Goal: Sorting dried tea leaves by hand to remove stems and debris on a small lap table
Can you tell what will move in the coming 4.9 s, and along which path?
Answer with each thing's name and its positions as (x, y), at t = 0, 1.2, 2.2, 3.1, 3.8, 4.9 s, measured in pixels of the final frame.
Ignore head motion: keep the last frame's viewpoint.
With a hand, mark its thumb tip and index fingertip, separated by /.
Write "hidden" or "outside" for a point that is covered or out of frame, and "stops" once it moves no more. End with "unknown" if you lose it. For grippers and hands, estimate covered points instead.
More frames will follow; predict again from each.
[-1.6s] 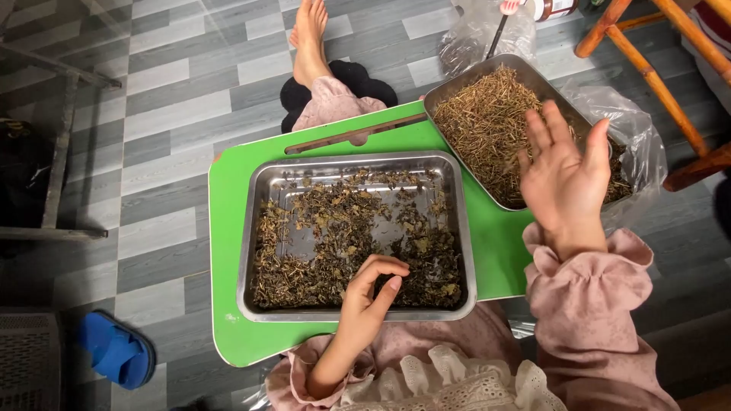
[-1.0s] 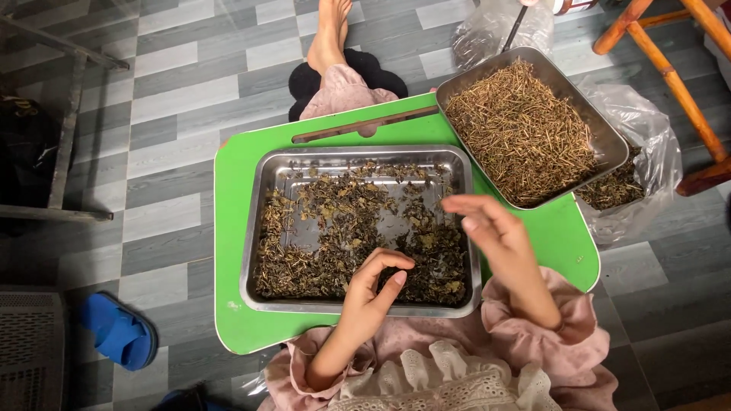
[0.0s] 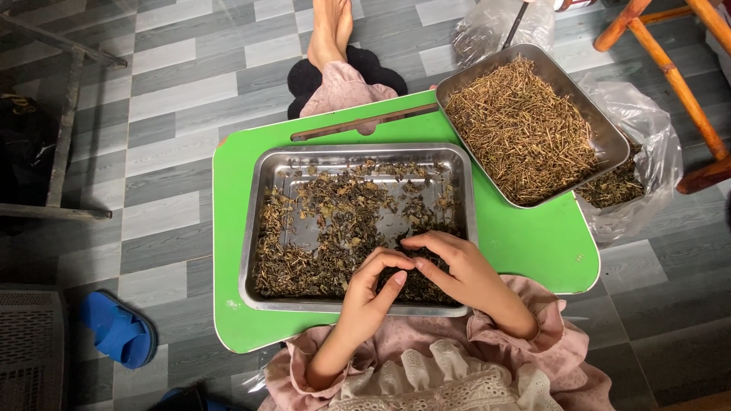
right hand: (418, 263)/(407, 244) (418, 264)/(407, 244) (418, 265)/(406, 244) (417, 266)/(405, 245) (417, 265)/(405, 244) (425, 293)/(427, 286)

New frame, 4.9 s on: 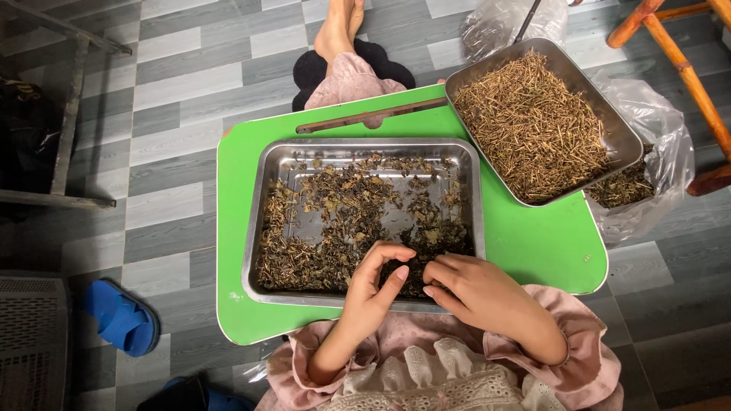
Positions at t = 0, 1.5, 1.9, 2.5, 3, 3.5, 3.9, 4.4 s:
left hand: (405, 271)/(411, 255) (407, 272)/(415, 260) (407, 273)/(415, 260) (368, 255)/(369, 234) (343, 261)/(327, 232) (331, 245)/(332, 223) (353, 228)/(364, 211) (329, 237)/(330, 253)
right hand: (431, 291)/(433, 284) (434, 304)/(430, 289) (430, 290)/(422, 261) (430, 266)/(417, 252) (405, 205)/(405, 199) (399, 218)/(400, 212) (383, 226)/(384, 224) (419, 263)/(398, 230)

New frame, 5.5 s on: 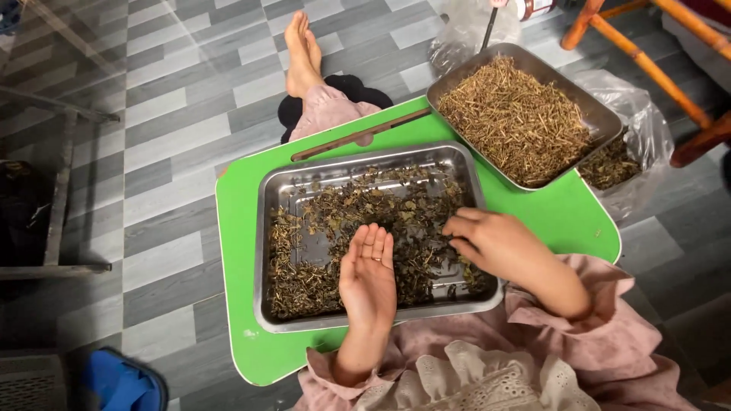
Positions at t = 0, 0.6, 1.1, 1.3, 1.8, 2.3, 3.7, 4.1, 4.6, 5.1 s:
left hand: (350, 245)/(364, 227) (384, 244)/(394, 237) (438, 257)/(440, 237) (426, 251)/(428, 245) (430, 246)/(434, 243) (447, 257)/(446, 259) (435, 261)/(439, 255) (439, 255)/(442, 236) (437, 252)/(438, 256) (429, 244)/(437, 250)
right hand: (454, 242)/(453, 237) (449, 245)/(441, 235) (450, 258)/(450, 240) (445, 254)/(444, 237) (453, 246)/(452, 234) (455, 256)/(452, 238) (456, 257)/(459, 259) (456, 249)/(453, 249) (452, 253)/(451, 255) (446, 253)/(441, 252)

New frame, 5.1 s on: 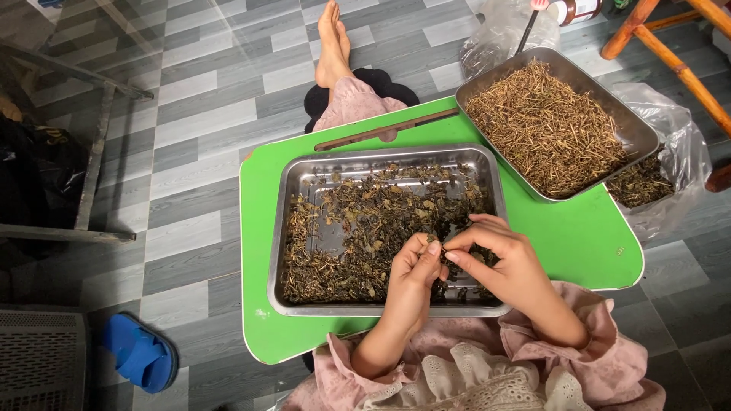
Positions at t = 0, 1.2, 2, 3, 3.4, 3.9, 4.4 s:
dried tea sprig with thin stem: (442, 248) (447, 244) (460, 244) (452, 249) (452, 244) (448, 242) (436, 245)
left hand: (435, 243)/(443, 249) (444, 248)/(449, 251) (451, 251)/(456, 253) (444, 246)/(451, 251) (434, 242)/(449, 249) (397, 229)/(411, 204) (409, 233)/(425, 207)
right hand: (451, 252)/(446, 251) (455, 250)/(452, 249) (465, 248)/(469, 252) (460, 253)/(465, 257) (461, 244)/(462, 249) (455, 241)/(455, 242) (446, 244)/(446, 245)

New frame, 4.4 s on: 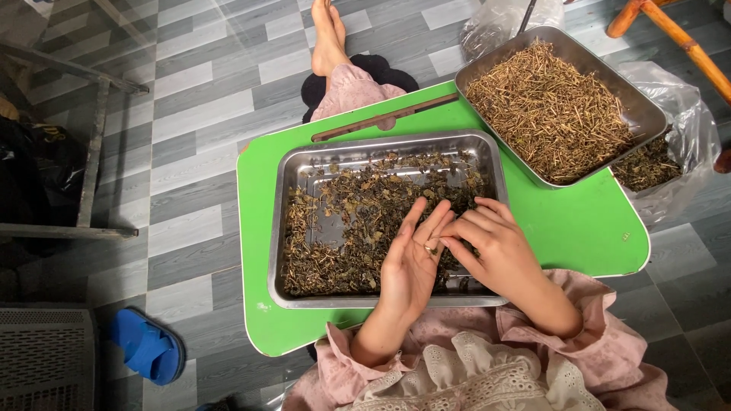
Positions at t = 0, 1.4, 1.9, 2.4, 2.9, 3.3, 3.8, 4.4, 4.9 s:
small bunch of tea stems: (429, 248) (419, 247) (420, 247) (420, 245) hidden hidden hidden hidden (408, 244)
left hand: (408, 227)/(424, 199) (392, 227)/(414, 219) (398, 225)/(418, 213) (396, 224)/(422, 207) (377, 227)/(387, 234) (373, 227)/(384, 231) (375, 226)/(388, 231) (377, 227)/(388, 231) (385, 224)/(403, 212)
right hand: (446, 237)/(445, 238) (455, 249)/(454, 243) (459, 235)/(461, 237) (467, 226)/(458, 223) (463, 247)/(444, 245) (446, 238)/(440, 230) (433, 228)/(428, 220) (432, 218)/(429, 215) (439, 215)/(442, 215)

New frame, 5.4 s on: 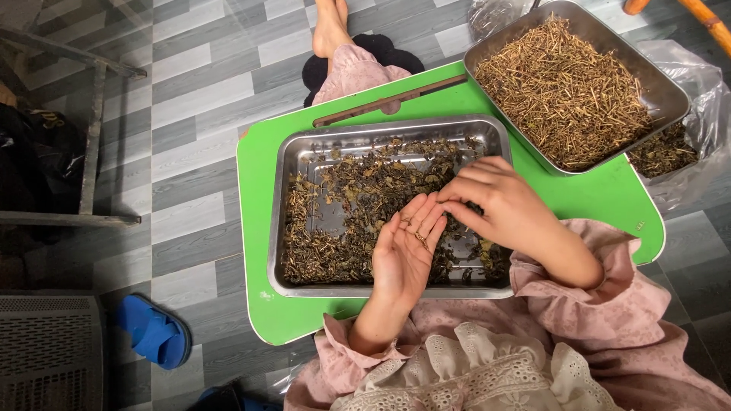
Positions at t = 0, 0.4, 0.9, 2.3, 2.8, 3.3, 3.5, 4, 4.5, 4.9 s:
left hand: (395, 214)/(422, 194) (387, 219)/(399, 202) (386, 217)/(400, 205) (390, 216)/(401, 206) (391, 217)/(401, 205) (392, 218)/(402, 206) (392, 217)/(402, 206) (401, 217)/(420, 202) (414, 218)/(428, 206) (434, 225)/(447, 215)
right hand: (448, 204)/(445, 201) (465, 195)/(462, 187) (443, 218)/(444, 213) (450, 226)/(456, 224) (459, 222)/(461, 222) (458, 225)/(471, 227) (459, 228)/(472, 231) (431, 218)/(430, 214) (455, 215)/(443, 214) (458, 220)/(450, 212)

